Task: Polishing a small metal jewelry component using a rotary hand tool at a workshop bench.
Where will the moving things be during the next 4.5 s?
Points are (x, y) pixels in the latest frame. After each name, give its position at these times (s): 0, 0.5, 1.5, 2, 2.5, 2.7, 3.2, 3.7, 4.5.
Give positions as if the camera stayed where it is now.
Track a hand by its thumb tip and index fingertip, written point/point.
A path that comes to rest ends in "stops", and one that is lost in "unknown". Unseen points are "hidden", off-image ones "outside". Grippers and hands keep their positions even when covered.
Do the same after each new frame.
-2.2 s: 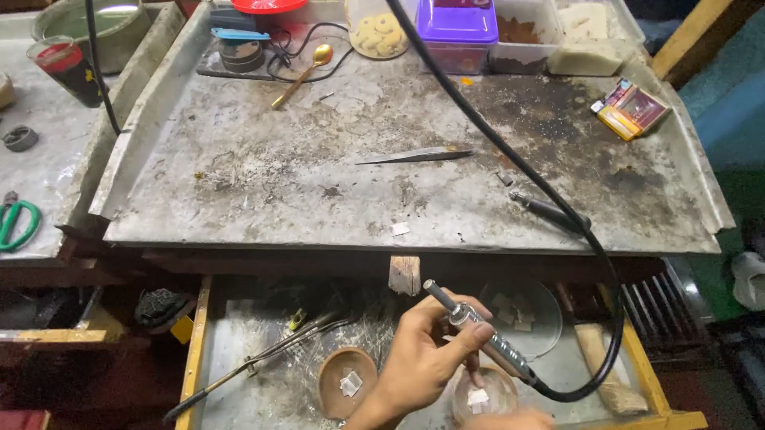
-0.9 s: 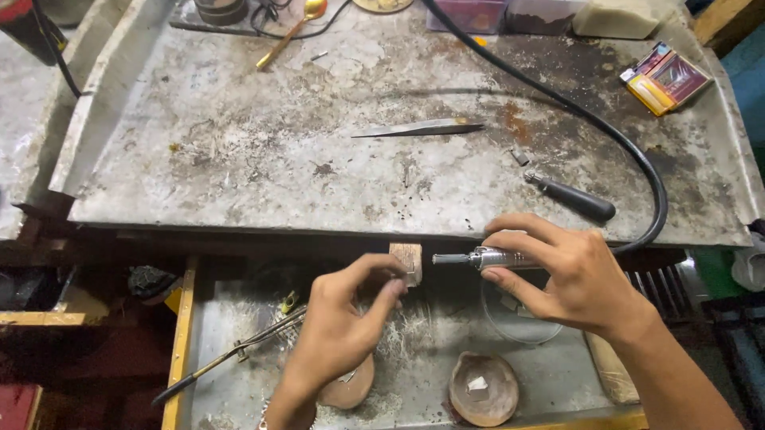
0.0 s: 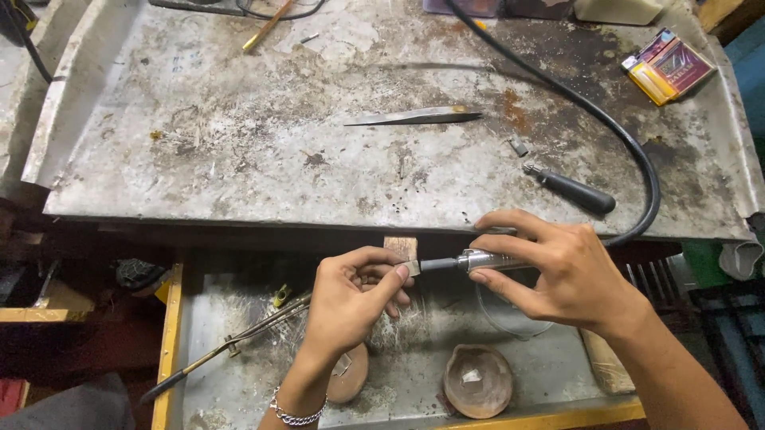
right hand: (475, 274)/(475, 250) (467, 275)/(468, 252) (466, 281)/(467, 258) (464, 279)/(465, 256) (464, 277)/(466, 253) (465, 282)/(467, 259) (466, 287)/(465, 262) (465, 287)/(464, 263) (461, 279)/(463, 253)

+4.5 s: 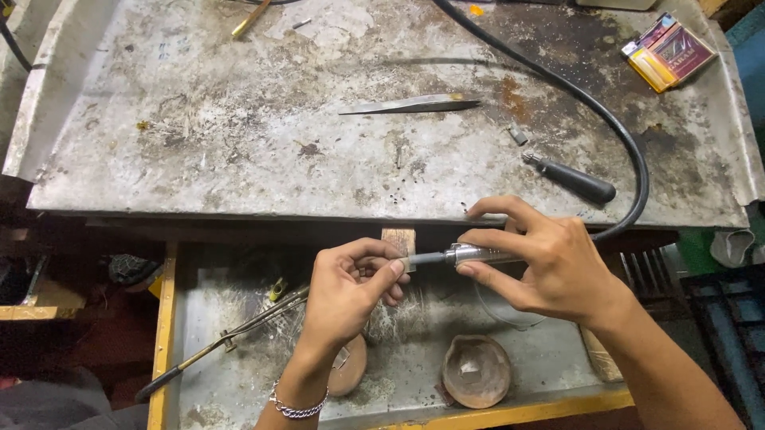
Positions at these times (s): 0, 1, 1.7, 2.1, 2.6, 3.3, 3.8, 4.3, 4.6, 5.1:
silver rotary tool handpiece with black flexible shaft: (484, 252) (487, 250) (499, 245) (667, 309) (548, 269) (505, 251) (507, 253) (506, 260) stops
small square silver jewelry piece: (404, 264) (405, 264) (400, 256) (537, 293) (430, 271) (398, 266) stops
left hand: (406, 263)/(405, 261) (406, 263)/(405, 262) (393, 259)/(401, 245) (532, 281)/(534, 273) (424, 267)/(422, 265) (393, 269)/(392, 262) (399, 264)/(397, 254) (400, 265)/(399, 253) (401, 267)/(398, 255) (399, 261)/(397, 253)
right hand: (461, 270)/(463, 244) (462, 267)/(463, 241) (482, 262)/(478, 237) (642, 313)/(638, 295) (524, 284)/(525, 263) (475, 258)/(474, 241) (477, 258)/(475, 244) (475, 268)/(473, 249) stops

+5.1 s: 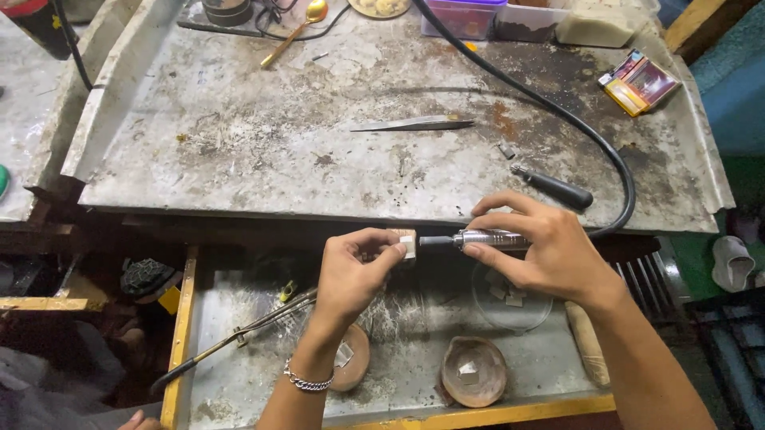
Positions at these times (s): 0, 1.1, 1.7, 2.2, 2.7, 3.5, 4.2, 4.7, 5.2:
silver rotary tool handpiece with black flexible shaft: (495, 240) (492, 243) (491, 244) (484, 246) stops
left hand: (405, 245)/(404, 240) (411, 256)/(410, 251) (413, 254)/(412, 249) (412, 256)/(413, 254) (412, 256)/(412, 252) stops
right hand: (468, 247)/(466, 231) (469, 250)/(466, 237) (468, 252)/(467, 238) (466, 254)/(464, 242) (466, 257)/(464, 243) (466, 263)/(464, 248) (464, 260)/(462, 247) (464, 256)/(463, 243) (460, 261)/(459, 248)

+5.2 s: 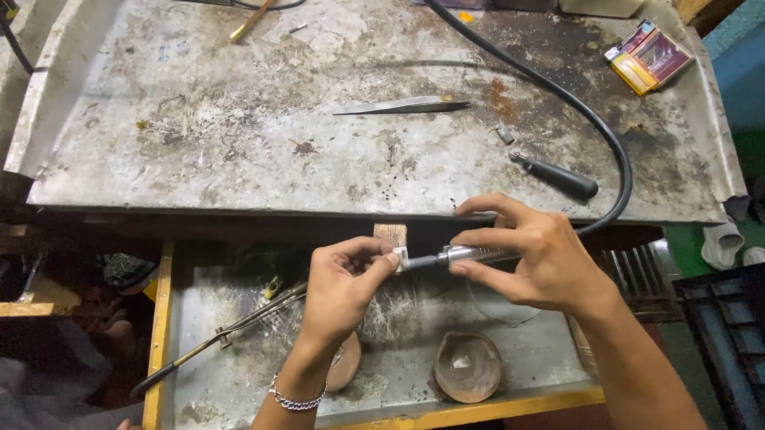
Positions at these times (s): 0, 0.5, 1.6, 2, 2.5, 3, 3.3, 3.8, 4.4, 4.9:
silver rotary tool handpiece with black flexible shaft: (479, 252) (476, 246) (502, 235) (470, 248) (478, 260) (508, 249) (501, 238) stops
small square silver jewelry piece: (400, 258) (400, 258) (422, 295) (467, 274) (481, 295) (390, 276) (400, 247) (408, 253) stops
left hand: (397, 256)/(398, 251) (397, 255)/(398, 252) (418, 296)/(423, 288) (468, 283)/(471, 277) (472, 297)/(476, 293) (392, 282)/(397, 276) (400, 245)/(404, 248) (407, 249)/(408, 252) stops
right hand: (455, 263)/(454, 248) (456, 257)/(454, 241) (497, 249)/(498, 220) (467, 261)/(486, 246) (521, 279)/(433, 224) (487, 250)/(468, 240) (462, 238)/(482, 223) (469, 230)/(475, 237) stops

